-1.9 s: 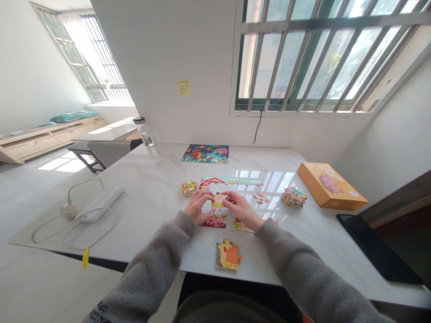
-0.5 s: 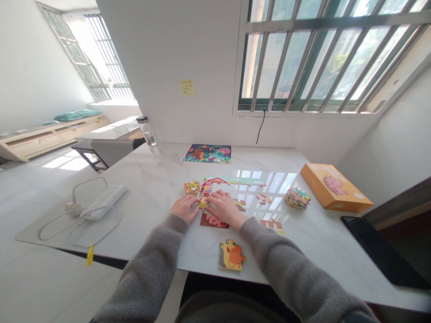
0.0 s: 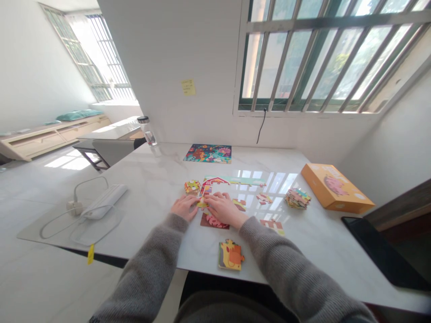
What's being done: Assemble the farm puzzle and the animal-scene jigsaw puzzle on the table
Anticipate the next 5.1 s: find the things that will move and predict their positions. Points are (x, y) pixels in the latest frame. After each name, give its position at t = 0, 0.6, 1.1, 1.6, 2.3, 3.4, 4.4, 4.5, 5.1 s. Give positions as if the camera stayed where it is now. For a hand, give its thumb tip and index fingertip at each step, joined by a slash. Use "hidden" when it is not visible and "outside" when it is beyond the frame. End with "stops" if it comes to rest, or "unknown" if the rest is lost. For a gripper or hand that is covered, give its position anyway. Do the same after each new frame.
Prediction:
pink pig puzzle corner piece: (214, 221) (214, 221) (214, 221) (214, 221) (212, 220) (207, 215) stops
left hand: (197, 207)/(200, 201) (198, 207)/(202, 199) (200, 208)/(204, 199) (198, 206)/(202, 199) (196, 212)/(198, 211) (197, 219)/(199, 208) stops
right hand: (208, 208)/(203, 202) (209, 207)/(204, 203) (208, 208)/(204, 203) (210, 202)/(203, 203) (214, 228)/(217, 215) (207, 218)/(210, 210) (221, 221)/(217, 211) (221, 222)/(217, 213) (247, 210)/(243, 206)

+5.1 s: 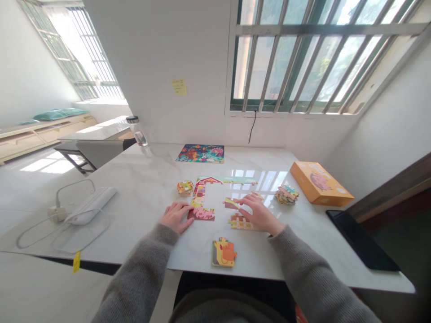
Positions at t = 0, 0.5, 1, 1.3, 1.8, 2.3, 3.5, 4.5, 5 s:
brown and green puzzle piece: (231, 204) (231, 204) (231, 204) (231, 204) (231, 204) (231, 204) (217, 214) (223, 215) (223, 215)
white fence puzzle section: (248, 223) (248, 223) (242, 220) (241, 218) (249, 222) (265, 223) (265, 223) (262, 222) (259, 222)
left hand: (191, 218)/(193, 208) (191, 218)/(193, 209) (191, 218)/(193, 209) (191, 218)/(193, 209) (191, 217)/(193, 210) (191, 216)/(192, 209) (206, 222)/(214, 214) stops
right hand: (239, 208)/(235, 204) (241, 228)/(234, 218) (234, 225)/(227, 216) (236, 208)/(232, 204) (244, 227)/(241, 221) (246, 210)/(241, 207) (223, 220)/(212, 215) (242, 228)/(242, 218) (239, 230)/(238, 218)

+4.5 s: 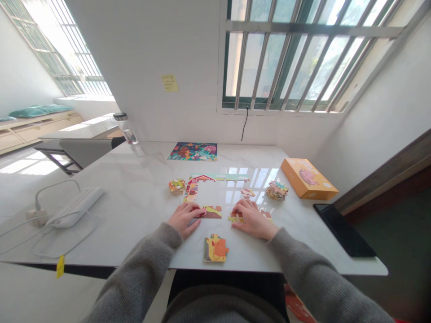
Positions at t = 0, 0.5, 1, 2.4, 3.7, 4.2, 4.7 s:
white fence puzzle section: (251, 217) (249, 217) (242, 214) (237, 213) (242, 212) stops
left hand: (198, 220)/(205, 211) (198, 220)/(205, 211) (198, 220)/(205, 211) (219, 217)/(222, 215) stops
right hand: (233, 224)/(234, 214) (230, 227)/(230, 215) (223, 218)/(222, 208) (254, 218)/(247, 219) (256, 196)/(247, 196) (254, 198)/(249, 195) (254, 194)/(247, 192)

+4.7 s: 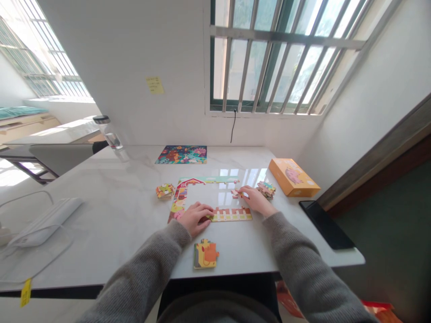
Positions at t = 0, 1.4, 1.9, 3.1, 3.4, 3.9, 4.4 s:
pink and white puzzle piece: (238, 194) (237, 194) (234, 194) (234, 194) (236, 193) (232, 195) (217, 199)
yellow-green patterned puzzle piece: (164, 189) (165, 188) (207, 188) (214, 195) (208, 197) stops
left hand: (209, 221)/(214, 218) (165, 194)/(164, 188) (207, 196)/(205, 187) (210, 202)/(212, 197) (205, 201)/(205, 197) (203, 202)/(206, 199) (203, 198)/(205, 195)
right hand: (244, 195)/(237, 194) (243, 197)/(238, 192) (229, 190)/(225, 185) (244, 182)/(237, 179) (244, 194)/(234, 188) (236, 196)/(231, 191) (221, 198)/(214, 195)

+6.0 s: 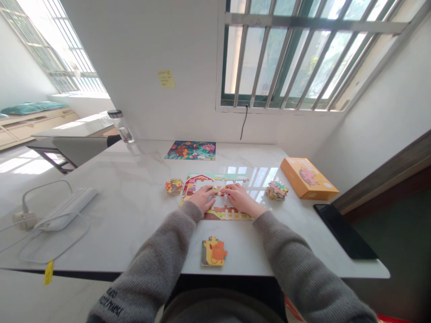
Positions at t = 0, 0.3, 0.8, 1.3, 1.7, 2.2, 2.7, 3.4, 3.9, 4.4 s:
pink and white puzzle piece: (224, 192) (223, 194) (221, 197) (228, 196) (242, 194) (245, 192) stops
yellow-green patterned puzzle piece: (218, 191) (216, 191) (215, 191) (222, 188) (237, 186) (243, 186) stops
left hand: (214, 199)/(218, 193) (212, 198)/(215, 191) (218, 202)/(217, 186) (221, 202)/(222, 187) (237, 200)/(238, 189) (245, 197)/(244, 187) stops
right hand: (229, 195)/(220, 193) (229, 197)/(219, 195) (229, 199)/(218, 196) (234, 196)/(226, 195) (247, 194)/(239, 192) (250, 193)/(245, 189) (249, 194)/(245, 191) (245, 189)/(242, 185) (252, 198)/(244, 188) (256, 200)/(246, 189)

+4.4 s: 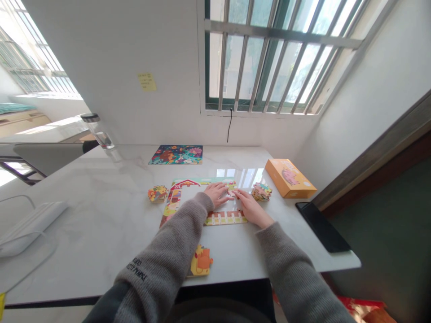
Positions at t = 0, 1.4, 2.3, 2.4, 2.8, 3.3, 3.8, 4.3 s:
teal and orange puzzle piece: (262, 188) (262, 188) (262, 190) (261, 190) (261, 190) (242, 197) (219, 207) (212, 214)
left hand: (229, 199)/(230, 189) (158, 200)/(158, 193) (160, 197)/(160, 191) (164, 199)/(165, 193) (169, 201)/(172, 196) (176, 205)/(180, 203) (209, 219)/(210, 198) (210, 222)/(210, 209)
right hand: (242, 203)/(232, 192) (222, 216)/(214, 214) (264, 192)/(261, 188) (264, 193)/(264, 189) (266, 192)/(267, 187) (246, 205)/(246, 190) (225, 216)/(222, 201) (222, 220)/(217, 208)

